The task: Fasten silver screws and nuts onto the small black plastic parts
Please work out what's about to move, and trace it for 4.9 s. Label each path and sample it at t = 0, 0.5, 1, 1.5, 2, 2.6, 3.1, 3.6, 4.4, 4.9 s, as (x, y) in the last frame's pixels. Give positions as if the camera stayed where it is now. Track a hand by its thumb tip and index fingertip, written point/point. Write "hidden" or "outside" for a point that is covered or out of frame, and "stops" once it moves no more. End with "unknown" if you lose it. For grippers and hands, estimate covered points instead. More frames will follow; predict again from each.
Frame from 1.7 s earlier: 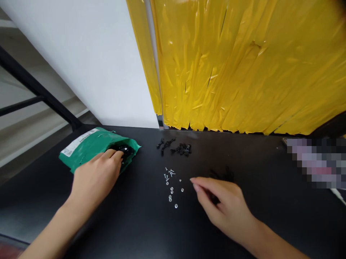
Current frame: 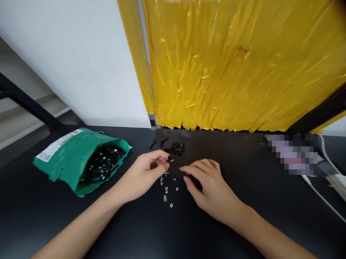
black plastic part with wide head: (168, 158) (162, 151) (175, 173) (186, 183) (185, 185) (183, 177) (179, 184) (178, 185) (173, 164) (175, 173)
slim black plastic link: hidden hidden (199, 174) (196, 186) (194, 189) (190, 188) (191, 190) (189, 194) (182, 175) (185, 180)
left hand: (170, 162)/(172, 165) (168, 155)/(165, 156) (181, 175)/(176, 174) (191, 188)/(192, 182) (194, 193)/(193, 185) (190, 184)/(193, 183) (188, 195)/(187, 186) (187, 195)/(186, 188) (181, 173)/(181, 162) (184, 181)/(183, 174)
right hand: (188, 178)/(179, 174) (210, 156)/(205, 154) (196, 178)/(196, 176) (194, 182)/(202, 196) (192, 188)/(198, 202) (190, 194)/(192, 203) (193, 195)/(192, 205) (191, 197)/(191, 203) (210, 170)/(214, 173) (210, 172)/(209, 177)

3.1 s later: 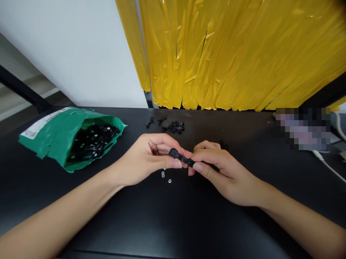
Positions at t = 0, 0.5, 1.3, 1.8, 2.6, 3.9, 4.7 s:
black plastic part with wide head: (175, 154) (173, 155) (169, 135) (171, 144) (153, 122) (182, 155) (179, 154)
slim black plastic link: (190, 163) (187, 165) (179, 146) (183, 152) (164, 128) (189, 155) (189, 156)
left hand: (186, 165)/(185, 156) (184, 166)/(183, 157) (177, 144)/(178, 132) (182, 154)/(180, 145) (165, 129)/(159, 123) (185, 160)/(187, 152) (185, 161)/(188, 154)
right hand: (191, 167)/(191, 177) (189, 169)/(189, 175) (211, 147)/(215, 150) (211, 149)/(210, 154) (210, 153)/(211, 157) (191, 157)/(189, 159) (191, 162)/(188, 159)

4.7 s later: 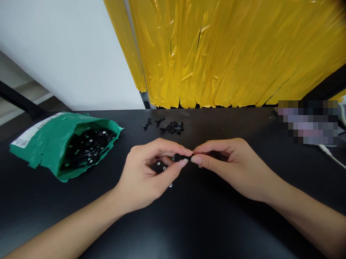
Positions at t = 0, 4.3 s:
black plastic part with wide head: (178, 158) (172, 148)
slim black plastic link: (190, 158) (182, 149)
left hand: (185, 164)/(188, 157) (187, 151)/(177, 148)

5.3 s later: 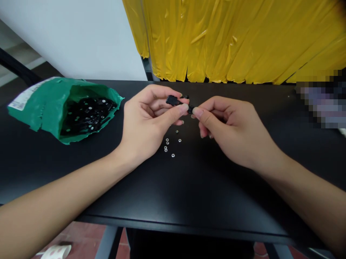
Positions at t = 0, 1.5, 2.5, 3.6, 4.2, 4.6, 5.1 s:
black plastic part with wide head: (173, 101) (137, 68) (152, 92) (175, 94) (178, 107) (181, 112) (180, 111)
slim black plastic link: (191, 109) (148, 96) (162, 103) (153, 93) hidden hidden hidden
left hand: (188, 109)/(181, 98) (146, 77)/(129, 69) (154, 91)/(155, 84) (171, 98)/(168, 90) (171, 111)/(171, 106) (170, 117)/(174, 116) (170, 121)/(177, 123)
right hand: (193, 111)/(197, 127) (188, 115)/(181, 113) (146, 87)/(156, 93) (172, 98)/(188, 117) (181, 116)/(193, 129) (184, 112)/(182, 119) (177, 113)/(177, 123)

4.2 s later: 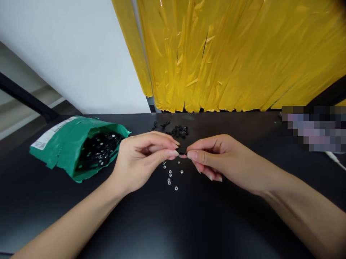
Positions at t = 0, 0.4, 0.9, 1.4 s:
left hand: (176, 153)/(176, 152) (175, 157)/(178, 159) (176, 161)/(182, 166) (182, 158)/(185, 150)
right hand: (185, 160)/(195, 171) (187, 153)/(185, 158) (181, 157)/(181, 163) (186, 155)/(179, 160)

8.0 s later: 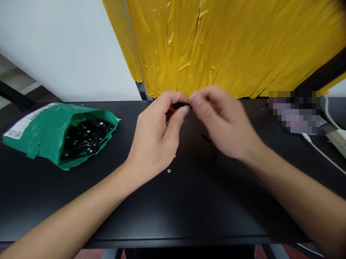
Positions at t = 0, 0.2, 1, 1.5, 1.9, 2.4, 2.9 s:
black plastic part with wide head: (180, 105) (184, 116) (184, 127) (184, 129) (182, 129) (181, 129) (188, 131)
left hand: (186, 109)/(188, 105) (188, 121)/(192, 120) (189, 131)/(188, 130) (189, 133)/(188, 128) (187, 132)/(187, 130) (188, 133)/(185, 133) (196, 135)/(193, 134)
right hand: (187, 104)/(187, 111) (185, 125)/(192, 136) (188, 132)/(193, 137) (189, 132)/(194, 137) (189, 133)/(198, 141) (188, 134)/(193, 139) (193, 131)/(194, 138)

